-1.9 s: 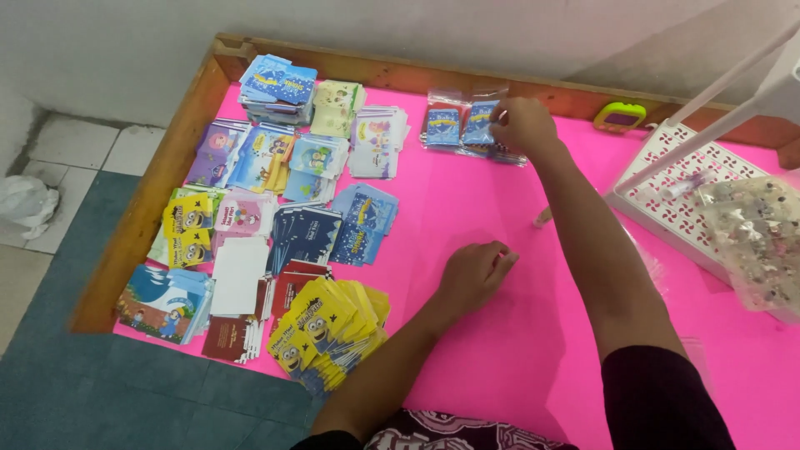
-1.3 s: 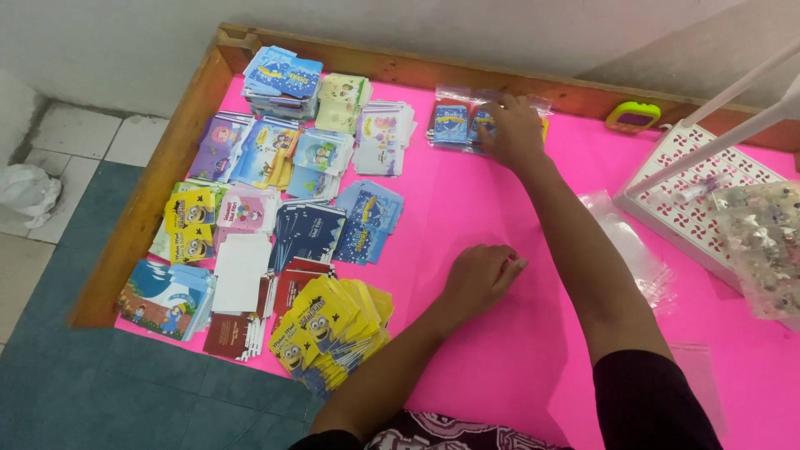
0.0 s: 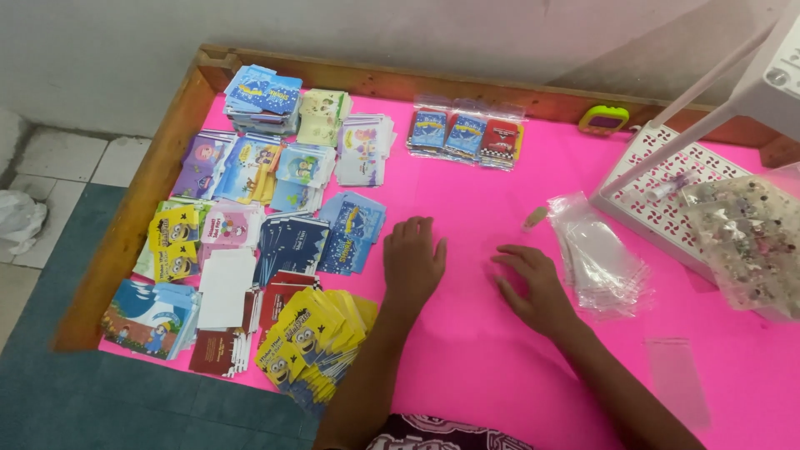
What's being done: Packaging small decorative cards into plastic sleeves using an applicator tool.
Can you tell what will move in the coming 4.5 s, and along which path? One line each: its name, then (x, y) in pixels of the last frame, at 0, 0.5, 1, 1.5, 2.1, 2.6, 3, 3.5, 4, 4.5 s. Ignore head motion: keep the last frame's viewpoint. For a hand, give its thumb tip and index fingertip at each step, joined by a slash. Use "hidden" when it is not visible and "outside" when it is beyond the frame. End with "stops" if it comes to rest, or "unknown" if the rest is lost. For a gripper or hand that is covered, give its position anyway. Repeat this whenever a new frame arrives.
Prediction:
blue starry foldable card: (354, 234) (354, 234) (365, 215) (468, 212) (493, 303) (493, 294) (482, 257) (494, 258) stops
left hand: (442, 239)/(431, 223) (382, 227)/(361, 213) (376, 223)/(367, 223) (438, 227)/(436, 226) (497, 271)/(497, 267) (486, 263)/(487, 251) (496, 290)/(489, 280) (484, 286)/(480, 284) (479, 284)/(475, 278) (464, 280)/(474, 275)
right hand: (498, 279)/(491, 260) (490, 288)/(485, 274) (492, 287)/(485, 273) (492, 289)/(489, 270) (511, 284)/(512, 274) (513, 288)/(496, 269) (501, 287)/(499, 282) (494, 290)/(502, 290) (497, 291)/(499, 279) (504, 294)/(500, 281)

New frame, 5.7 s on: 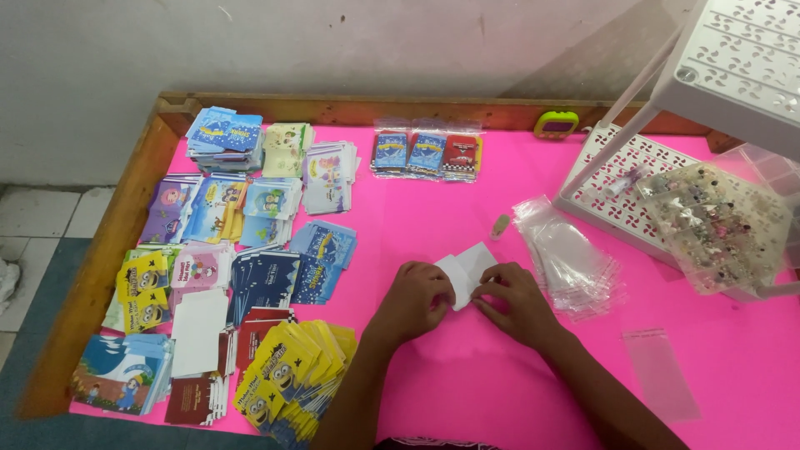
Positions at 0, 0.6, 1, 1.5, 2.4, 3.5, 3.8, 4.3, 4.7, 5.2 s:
left hand: (444, 302)/(448, 304) (453, 302)/(447, 301) (453, 298)/(437, 261) (455, 304)/(446, 276) (447, 298)/(443, 270) (448, 301)/(443, 262) (465, 309)/(458, 274) stops
right hand: (477, 300)/(475, 294) (469, 303)/(472, 301) (468, 296)/(472, 283) (475, 299)/(475, 288) (475, 299)/(472, 278) (473, 307)/(488, 254) (473, 306)/(470, 278) (475, 300)/(463, 284) (467, 312)/(457, 281) (488, 296)/(476, 280)

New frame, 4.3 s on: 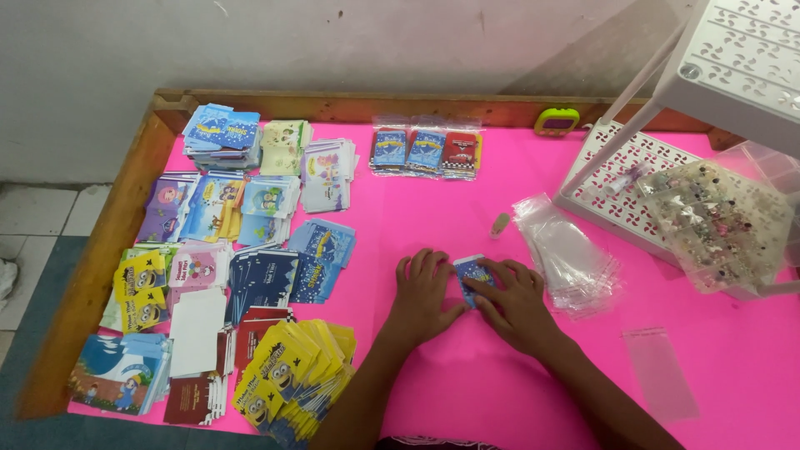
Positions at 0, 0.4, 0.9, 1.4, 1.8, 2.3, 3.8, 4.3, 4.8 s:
left hand: (465, 307)/(453, 273) (465, 302)/(451, 270) (469, 303)/(455, 271) (469, 301)/(462, 279) (467, 302)/(461, 278) (468, 303)/(461, 279) (470, 281)/(458, 247) (474, 306)/(466, 282) (468, 311)/(465, 280)
right hand: (477, 298)/(465, 282) (469, 310)/(459, 279) (490, 294)/(478, 278) (493, 296)/(484, 285) (496, 301)/(496, 291) (497, 302)/(487, 269) (513, 279)/(535, 241) (476, 307)/(474, 288) (475, 312)/(470, 283)

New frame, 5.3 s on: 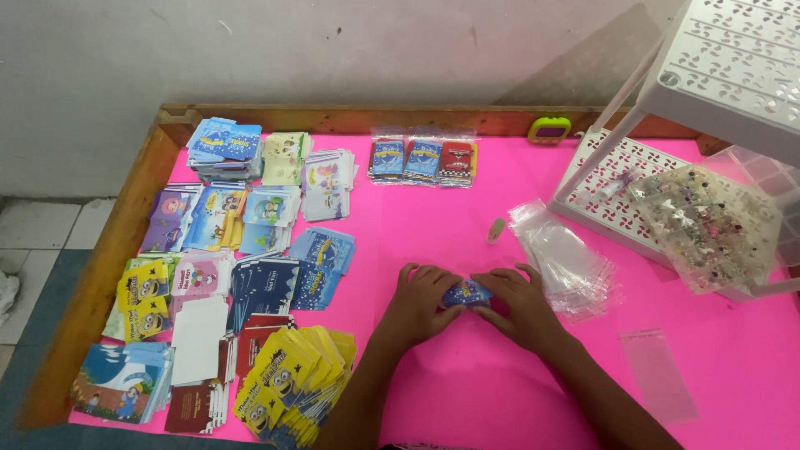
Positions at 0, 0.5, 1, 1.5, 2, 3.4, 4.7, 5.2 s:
blue starry foldable card: (466, 295) (468, 303) (460, 300) (459, 295) (457, 299) (454, 268) stops
small white glue applicator: (495, 230) (495, 230) (495, 230) (495, 230) (437, 297) (514, 264) (477, 289) (476, 289)
left hand: (464, 309)/(461, 283) (455, 298)/(456, 280) (443, 289)/(443, 285) (440, 286)/(438, 280) (440, 290)/(436, 286) (437, 267)/(431, 264) stops
right hand: (474, 307)/(472, 279) (489, 289)/(482, 284) (525, 262)/(561, 226) (490, 235)/(533, 199) (426, 303)/(427, 265) (500, 262)/(495, 255) (462, 297)/(462, 290) (462, 299)/(462, 292)

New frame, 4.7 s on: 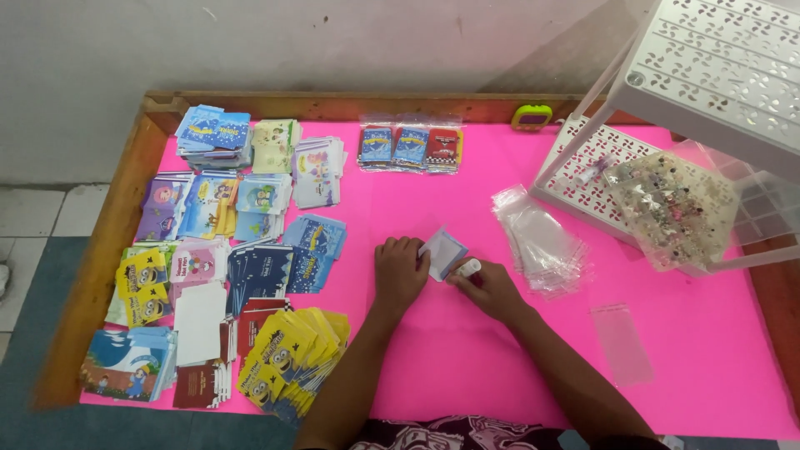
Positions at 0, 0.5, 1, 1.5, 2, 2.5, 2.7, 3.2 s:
small white glue applicator: (465, 270) (464, 270) (465, 268) (478, 255) (478, 254) (479, 253) (480, 253) (468, 266)
right hand: (452, 278)/(452, 271) (451, 279)/(452, 273) (450, 278)/(452, 269) (464, 254)/(462, 239) (464, 253)/(462, 239) (466, 253)/(463, 238) (466, 252)/(464, 238) (452, 274)/(450, 262)

